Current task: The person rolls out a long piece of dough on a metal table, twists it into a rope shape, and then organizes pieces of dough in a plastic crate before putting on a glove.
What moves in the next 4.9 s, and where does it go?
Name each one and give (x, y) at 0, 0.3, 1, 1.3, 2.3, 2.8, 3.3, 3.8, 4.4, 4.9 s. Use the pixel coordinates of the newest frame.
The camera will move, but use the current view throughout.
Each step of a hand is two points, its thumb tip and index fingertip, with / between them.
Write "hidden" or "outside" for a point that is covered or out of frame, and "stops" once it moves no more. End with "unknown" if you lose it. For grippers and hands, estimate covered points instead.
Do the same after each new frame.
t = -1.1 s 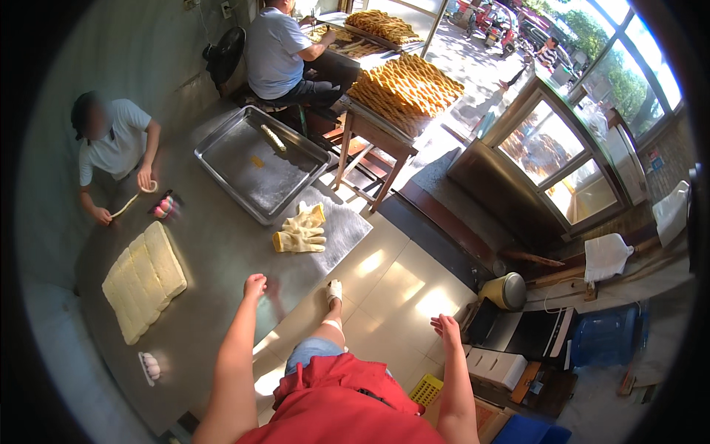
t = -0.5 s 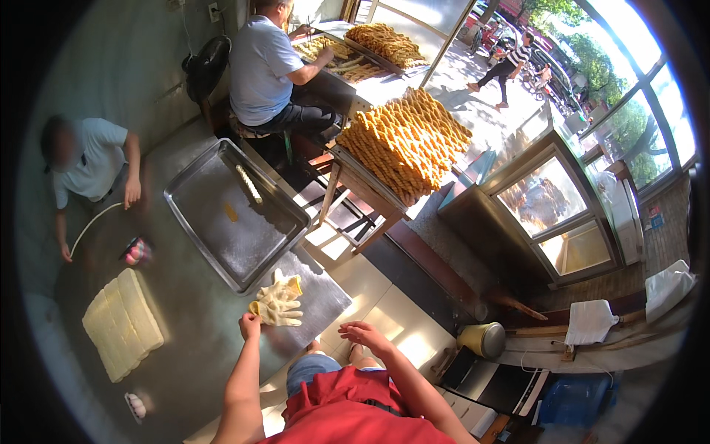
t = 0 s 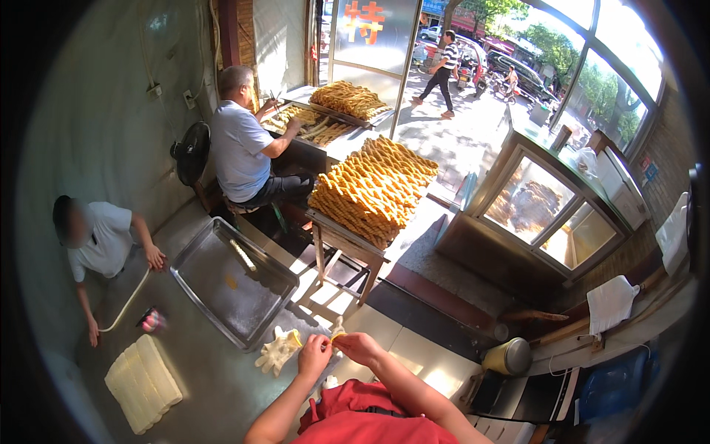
cream work glove with yellow cuff: (336, 331) (357, 333) (367, 323) (369, 325) (354, 351) (305, 335) stops
left hand: (331, 345)/(327, 343) (357, 344)/(354, 339) (380, 352)/(380, 347) (388, 361)/(390, 355) (315, 338)/(314, 335) (293, 389)/(295, 390) outside outside outside unknown
right hand: (344, 335)/(333, 337) (358, 336)/(350, 330) (380, 304)/(362, 303) (388, 296)/(354, 303) (363, 345)/(346, 341) (411, 359)/(399, 356) (420, 387)/(411, 387) outside (326, 433)/(322, 435) outside

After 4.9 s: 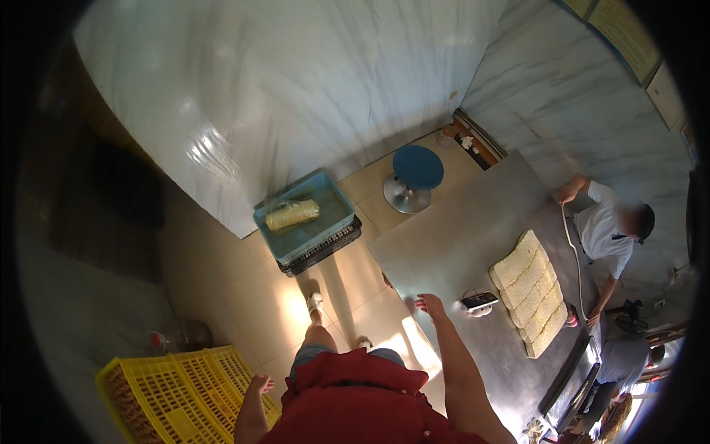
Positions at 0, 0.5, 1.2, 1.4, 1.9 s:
left hand: (268, 377)/(269, 379) (246, 267)/(247, 272) (305, 195)/(302, 197) (344, 170)/(343, 172) (413, 169)/(418, 167)
right hand: (423, 295)/(416, 296) (401, 341)/(396, 342) (377, 326)/(375, 322) (354, 346)/(354, 341) (388, 277)/(388, 289)

